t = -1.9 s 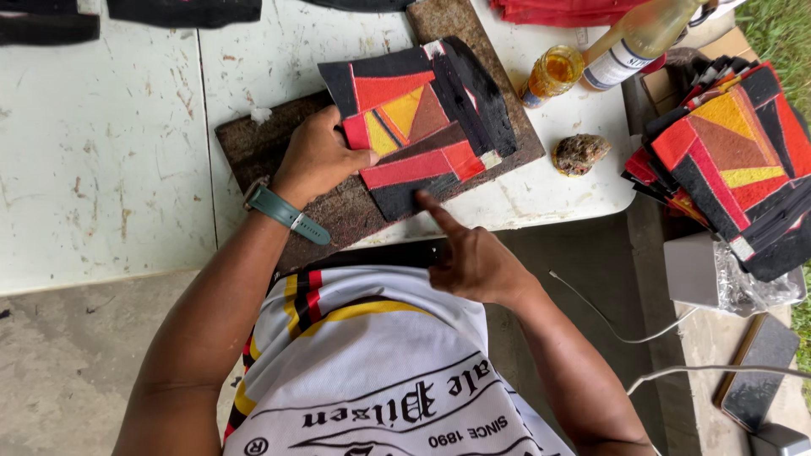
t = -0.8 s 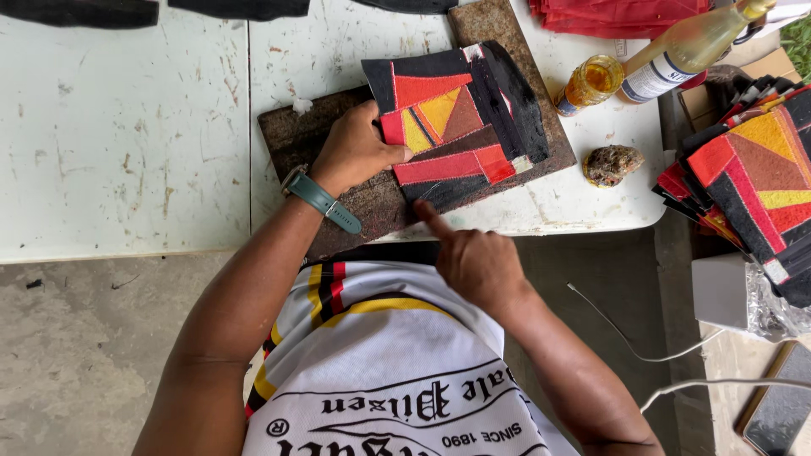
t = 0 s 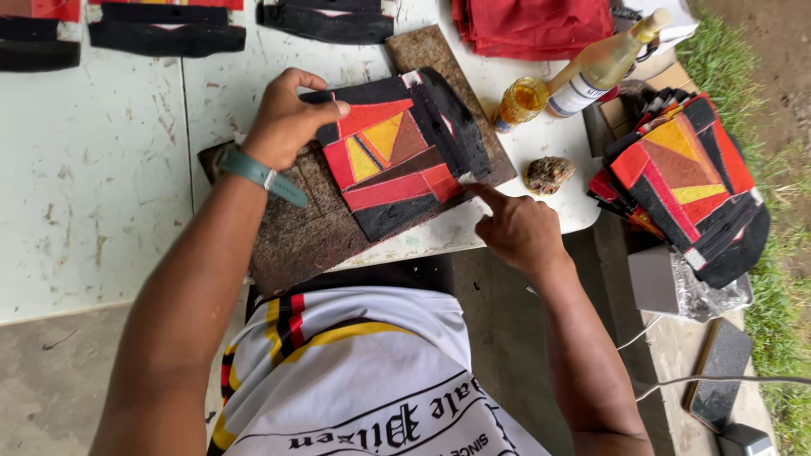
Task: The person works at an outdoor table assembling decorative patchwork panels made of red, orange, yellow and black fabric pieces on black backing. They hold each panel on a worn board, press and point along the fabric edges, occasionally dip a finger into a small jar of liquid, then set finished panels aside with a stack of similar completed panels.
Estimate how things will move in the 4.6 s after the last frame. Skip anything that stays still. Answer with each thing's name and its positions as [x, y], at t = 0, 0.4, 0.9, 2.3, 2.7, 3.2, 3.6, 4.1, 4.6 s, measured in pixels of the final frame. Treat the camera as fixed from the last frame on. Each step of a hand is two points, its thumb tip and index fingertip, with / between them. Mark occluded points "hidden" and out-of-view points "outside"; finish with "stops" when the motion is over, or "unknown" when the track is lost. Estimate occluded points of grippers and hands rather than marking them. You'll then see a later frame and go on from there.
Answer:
patchwork panel with black-striped yellow triangle: [397, 149] [437, 67] [400, 135] [390, 152] [380, 152] [375, 155] stops
left hand: [349, 109]/[327, 87] [365, 87]/[356, 77] [378, 177]/[377, 166] [357, 186]/[352, 168] [334, 176]/[324, 165] [330, 176]/[322, 164] [332, 177]/[321, 168] stops
right hand: [493, 214]/[487, 168] [544, 119]/[547, 87] [549, 108]/[545, 91] [471, 232]/[444, 186] [513, 141]/[509, 107] [518, 153]/[518, 120] [448, 269]/[435, 195] [384, 296]/[363, 231] [379, 290]/[372, 227]

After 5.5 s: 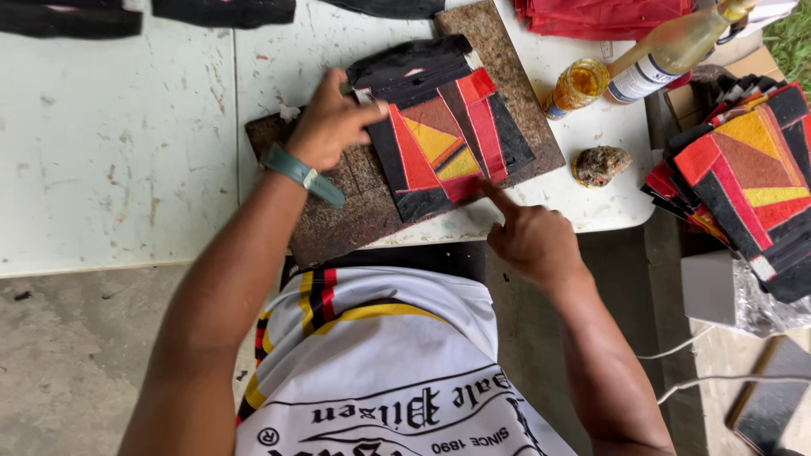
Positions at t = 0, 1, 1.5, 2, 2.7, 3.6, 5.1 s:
left hand: [384, 107]/[349, 77] [400, 69]/[383, 37] [398, 67]/[383, 33] [424, 33]/[411, 16] [435, 49]/[423, 17] [418, 53]/[416, 22] [437, 43]/[446, 41]
right hand: [498, 232]/[485, 181] [542, 208]/[530, 160] [547, 184]/[539, 129] [498, 256]/[450, 184] [519, 211]/[497, 182] [544, 210]/[530, 151] [612, 148]/[651, 82]

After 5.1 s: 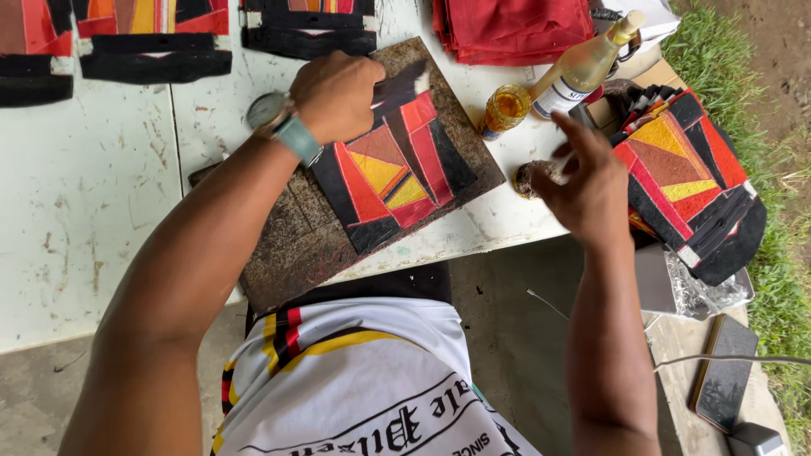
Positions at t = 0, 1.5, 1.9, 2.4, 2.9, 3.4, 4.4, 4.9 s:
patchwork panel with black-striped yellow triangle: [388, 158] [371, 153] [371, 153] [371, 153] [371, 153] [380, 153] stops
left hand: [364, 99]/[372, 96] [476, 158]/[473, 161] [547, 180]/[541, 178] [537, 192]/[542, 163] [532, 194]/[525, 181] [331, 152]/[283, 120] [331, 176]/[302, 127] [341, 176]/[307, 125]
right hand: [535, 177]/[558, 118] [452, 249]/[478, 140] [558, 200]/[663, 150] [554, 185]/[637, 156] [545, 191]/[608, 138] [537, 188]/[575, 140] [490, 147]/[498, 110] [528, 173]/[536, 134]

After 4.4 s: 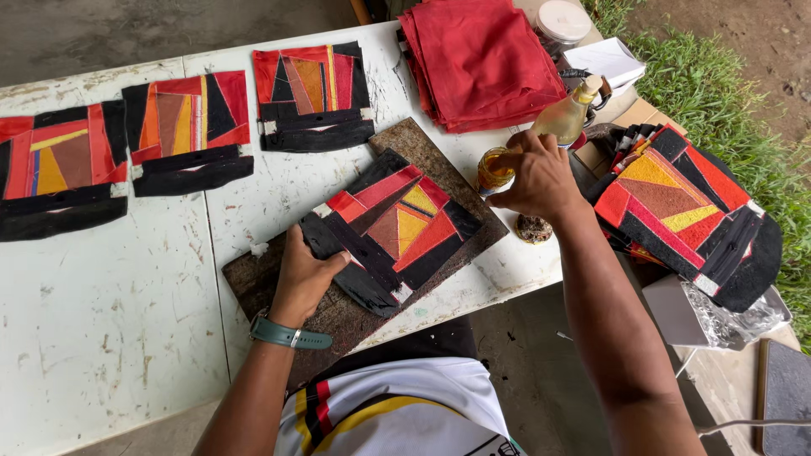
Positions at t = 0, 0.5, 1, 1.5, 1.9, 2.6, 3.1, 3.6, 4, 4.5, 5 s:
right hand: [492, 206]/[493, 171] [530, 228]/[530, 193] [478, 328]/[467, 252] [466, 331]/[442, 259] [444, 305]/[457, 290] [526, 196]/[505, 169] [486, 300]/[477, 230] [430, 358]/[409, 278] [423, 358]/[402, 287] [437, 336]/[408, 294] [462, 301]/[442, 246]

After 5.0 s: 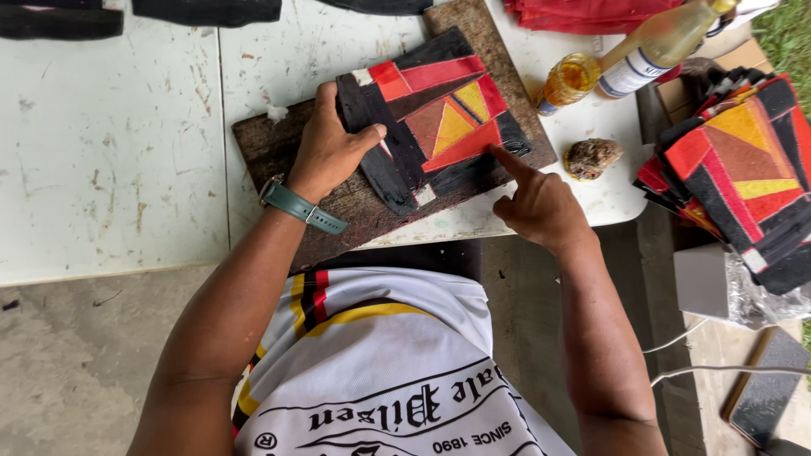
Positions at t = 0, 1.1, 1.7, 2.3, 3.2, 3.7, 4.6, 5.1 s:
patchwork panel with black-striped yellow triangle: [431, 120] [446, 113] outside outside [203, 4] stops
patchwork panel with brown centre and two yellow wedges: [750, 177] [750, 177] [750, 177] [750, 177] outside outside [422, 117] [440, 107]
left hand: [379, 128]/[348, 91] [390, 129]/[375, 81] outside outside [262, 75]/[225, 44] [383, 186]/[391, 156] [379, 148]/[367, 105] [394, 133]/[382, 68]
right hand: [488, 215]/[482, 151] [426, 247]/[410, 208] [518, 215]/[541, 162] [503, 223]/[514, 179] [716, 218]/[795, 151] outside [590, 109]/[553, 88] [608, 202]/[624, 105]

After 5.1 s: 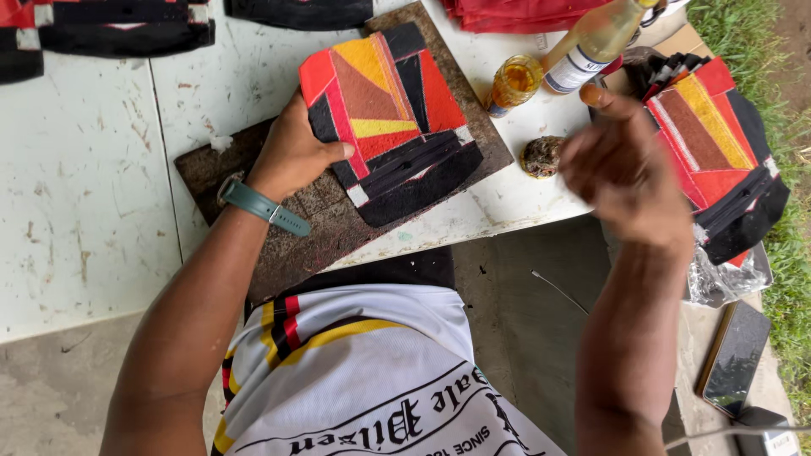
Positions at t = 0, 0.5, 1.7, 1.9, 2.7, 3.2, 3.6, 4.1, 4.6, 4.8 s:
patchwork panel with brown centre and two yellow wedges: [389, 122] [390, 126] [392, 128] [390, 128] [387, 129] [389, 125] [376, 79] [387, 143] stops
left hand: [351, 149]/[330, 85] [351, 149]/[328, 84] [352, 150]/[327, 82] [353, 150]/[331, 79] [343, 104]/[317, 60] [361, 78]/[347, 40] [284, 113]/[277, 88] [346, 180]/[343, 160] [351, 182]/[336, 176] [351, 180]/[337, 174]
right hand: [567, 201]/[570, 105] [472, 244]/[477, 162] [419, 282]/[404, 202] [434, 257]/[436, 176] [451, 244]/[439, 183] [474, 227]/[462, 175] [539, 126]/[534, 74] [545, 125]/[530, 83] [488, 235]/[494, 155] [462, 265]/[467, 182]

